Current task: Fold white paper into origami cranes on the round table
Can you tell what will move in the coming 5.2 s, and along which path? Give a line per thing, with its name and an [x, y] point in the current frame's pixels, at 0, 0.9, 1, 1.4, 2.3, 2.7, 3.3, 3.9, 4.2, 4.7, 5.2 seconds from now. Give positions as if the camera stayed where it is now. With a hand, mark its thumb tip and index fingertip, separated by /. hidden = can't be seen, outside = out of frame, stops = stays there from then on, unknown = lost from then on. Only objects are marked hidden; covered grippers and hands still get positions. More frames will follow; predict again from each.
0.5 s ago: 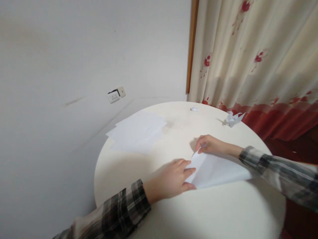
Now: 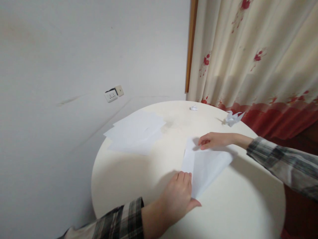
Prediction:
folded white paper sheet: [204, 163] [210, 169] [211, 169] [210, 169] [210, 167] [210, 166] [215, 166] stops
left hand: [200, 209]/[191, 180] [207, 188]/[193, 151] [207, 188]/[193, 151] [207, 187]/[194, 151] [209, 185]/[192, 148] [209, 186]/[193, 148] [218, 201]/[216, 176] [231, 235]/[216, 178] [234, 238]/[223, 185] [236, 237]/[224, 186] outside/[225, 187]
right hand: [202, 148]/[200, 149] [195, 153]/[197, 150] [196, 151]/[198, 151] [193, 151]/[195, 150] stops

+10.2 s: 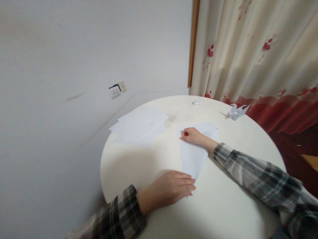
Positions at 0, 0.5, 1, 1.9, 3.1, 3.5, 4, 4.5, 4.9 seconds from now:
folded white paper sheet: [194, 153] [194, 153] [194, 152] [190, 144] [191, 141] [191, 144] [190, 143] [178, 130] [177, 133]
left hand: [190, 195]/[195, 190] [189, 191]/[195, 191] [193, 179]/[199, 177] [188, 184]/[188, 153] [202, 169]/[209, 156] [200, 196]/[204, 171] [182, 183]/[187, 171] [171, 132]/[172, 131] [174, 125]/[175, 127]
right hand: [182, 138]/[184, 139] [181, 138]/[184, 138] [181, 138]/[184, 138] [197, 126]/[197, 122] [204, 123]/[202, 122] [204, 123]/[202, 123] [205, 123]/[203, 121] [184, 142]/[179, 134] [181, 135]/[183, 141]

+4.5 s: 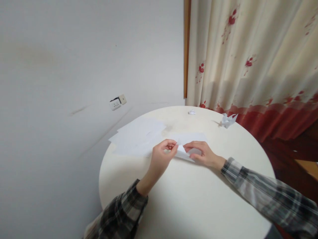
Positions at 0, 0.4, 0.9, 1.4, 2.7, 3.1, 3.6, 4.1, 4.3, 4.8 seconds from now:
folded white paper sheet: [183, 145] [182, 148] [189, 159] [178, 168] [176, 160] [177, 161] [177, 161] [176, 155] [178, 151] [179, 151]
left hand: [177, 147]/[177, 146] [180, 141]/[180, 142] [182, 150]/[179, 156] [172, 153]/[166, 158] [168, 148]/[167, 152] [168, 150]/[166, 154] [168, 150]/[166, 154] [166, 145]/[165, 147] [166, 143]/[164, 144] [167, 143]/[166, 144]
right hand: [189, 157]/[183, 149] [186, 150]/[188, 155] [198, 125]/[198, 127] [197, 130]/[197, 132] [198, 124]/[199, 128] [198, 124]/[199, 125] [201, 120]/[199, 125] [201, 122]/[202, 124] [203, 120]/[204, 123] [205, 120]/[205, 121]

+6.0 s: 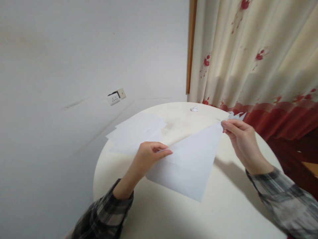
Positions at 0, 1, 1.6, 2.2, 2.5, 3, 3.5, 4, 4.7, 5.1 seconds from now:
folded white paper sheet: [188, 164] [188, 164] [188, 164] [174, 150] [176, 155] [181, 157] [179, 158] [177, 157] [179, 158] [180, 157]
left hand: [172, 152]/[170, 153] [172, 152]/[169, 153] [172, 151]/[169, 153] [160, 163]/[165, 161] [167, 170]/[171, 171] [189, 169]/[181, 171] [197, 174]/[209, 170] [198, 175]/[210, 172] [210, 190]/[216, 174] [212, 189]/[217, 173]
right hand: [223, 122]/[224, 126] [223, 123]/[224, 126] [223, 123]/[224, 126] [224, 160]/[221, 161] [222, 176]/[219, 178] [230, 183]/[228, 184] [237, 189]/[228, 187] [237, 196]/[224, 183] [244, 177]/[225, 169] [249, 197]/[231, 182]

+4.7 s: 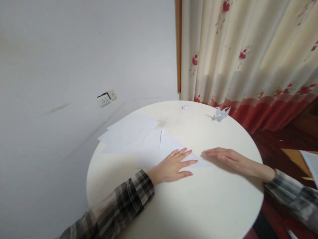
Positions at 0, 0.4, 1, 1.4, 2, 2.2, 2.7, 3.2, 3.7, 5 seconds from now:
left hand: [192, 175]/[198, 161] [193, 174]/[199, 160] [195, 175]/[200, 161] [194, 176]/[202, 162] [195, 179]/[201, 163] [195, 180]/[201, 164] [195, 181]/[202, 165] [195, 180]/[202, 164] [194, 180]/[200, 164] [193, 184]/[196, 172]
right hand: [216, 160]/[203, 156] [223, 177]/[210, 166] [227, 174]/[213, 164] [218, 182]/[206, 169] [206, 184]/[198, 161] [207, 188]/[200, 162] [227, 206]/[213, 175] [231, 172]/[219, 164] [209, 173]/[199, 163] unknown

